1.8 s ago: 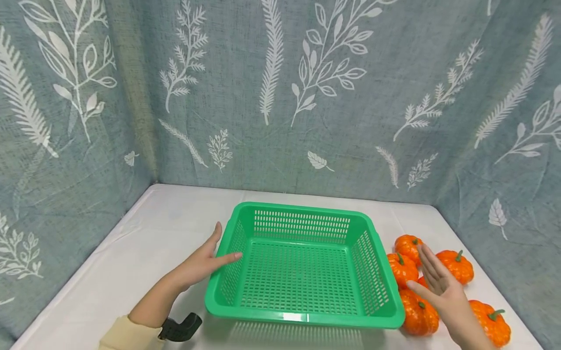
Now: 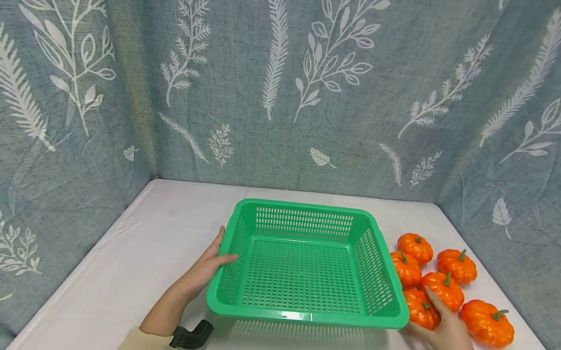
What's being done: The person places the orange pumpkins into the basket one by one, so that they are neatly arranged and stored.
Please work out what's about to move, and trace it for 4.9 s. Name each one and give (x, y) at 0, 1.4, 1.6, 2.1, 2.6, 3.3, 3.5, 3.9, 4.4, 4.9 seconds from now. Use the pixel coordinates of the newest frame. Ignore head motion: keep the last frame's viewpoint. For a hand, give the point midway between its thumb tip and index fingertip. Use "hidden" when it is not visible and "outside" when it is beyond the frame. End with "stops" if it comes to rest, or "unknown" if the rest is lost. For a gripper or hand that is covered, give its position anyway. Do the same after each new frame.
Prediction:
small orange pumpkin: (420, 310) (432, 288) (432, 278) (417, 257) (368, 236) (297, 226) (284, 228) (272, 226) (262, 228) (264, 234)
right hand: (398, 301) (413, 277) (412, 267) (396, 247) (348, 229) (282, 222) (269, 222) (257, 220) (248, 223) (248, 229)

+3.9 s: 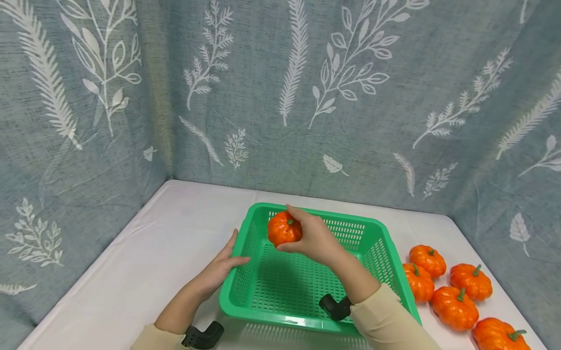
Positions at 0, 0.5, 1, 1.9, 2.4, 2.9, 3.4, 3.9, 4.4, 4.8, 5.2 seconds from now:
small orange pumpkin: (286, 230) (275, 232) (276, 238) (272, 246) stops
right hand: (270, 225) (261, 227) (260, 233) (256, 241) (256, 242) (257, 240) (268, 224) (298, 213) (334, 206) (364, 210) (387, 221)

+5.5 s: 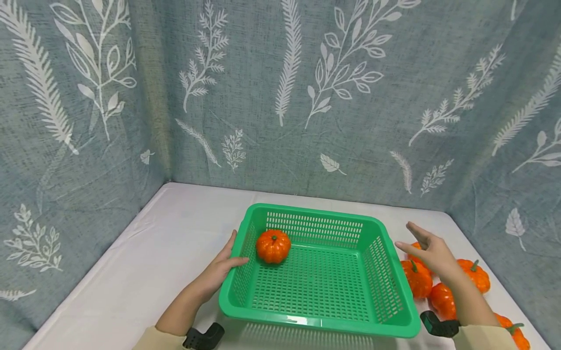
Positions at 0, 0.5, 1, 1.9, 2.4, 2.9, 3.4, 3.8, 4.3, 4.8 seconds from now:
small orange pumpkin: (415, 279) (415, 279) (415, 279) (413, 277) (413, 275) (413, 274) (414, 271) (418, 264) (424, 253) (424, 240)
right hand: (388, 229) (387, 241) (394, 251) (391, 265) (391, 268) (391, 266) (394, 264) (399, 258) (405, 244) (404, 230)

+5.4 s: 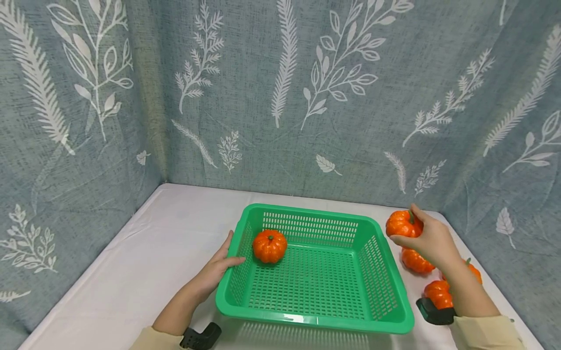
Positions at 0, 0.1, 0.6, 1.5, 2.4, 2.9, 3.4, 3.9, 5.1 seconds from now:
small orange pumpkin: (404, 226) (399, 224) (375, 219) (333, 226) (312, 236) (309, 239) (306, 246) (304, 248) (302, 250)
right hand: (385, 217) (381, 215) (357, 213) (316, 221) (294, 232) (291, 236) (287, 242) (286, 246) (284, 248)

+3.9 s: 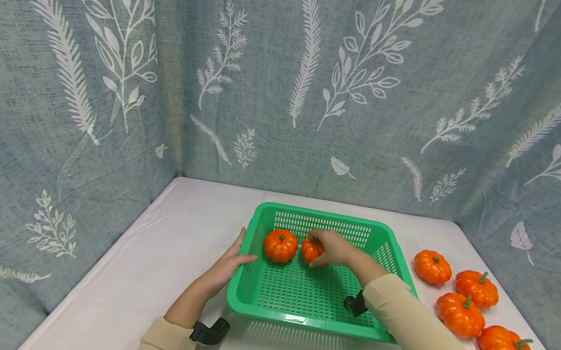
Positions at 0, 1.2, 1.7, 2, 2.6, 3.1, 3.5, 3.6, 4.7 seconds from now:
right hand: (297, 247) (294, 248) (296, 246) (295, 244) (312, 229) (340, 219) (368, 213) (371, 213) (405, 235)

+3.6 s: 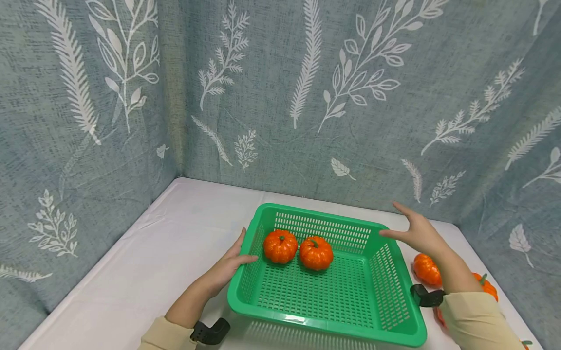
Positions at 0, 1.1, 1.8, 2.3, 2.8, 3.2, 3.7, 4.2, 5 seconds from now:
small orange pumpkin: (430, 270) (430, 270) (430, 270) (429, 267) (429, 267) (429, 264) (428, 255) (421, 241) (405, 224)
right hand: (371, 214) (405, 236) (408, 249) (411, 257) (411, 258) (412, 254) (410, 246) (404, 235) (387, 219)

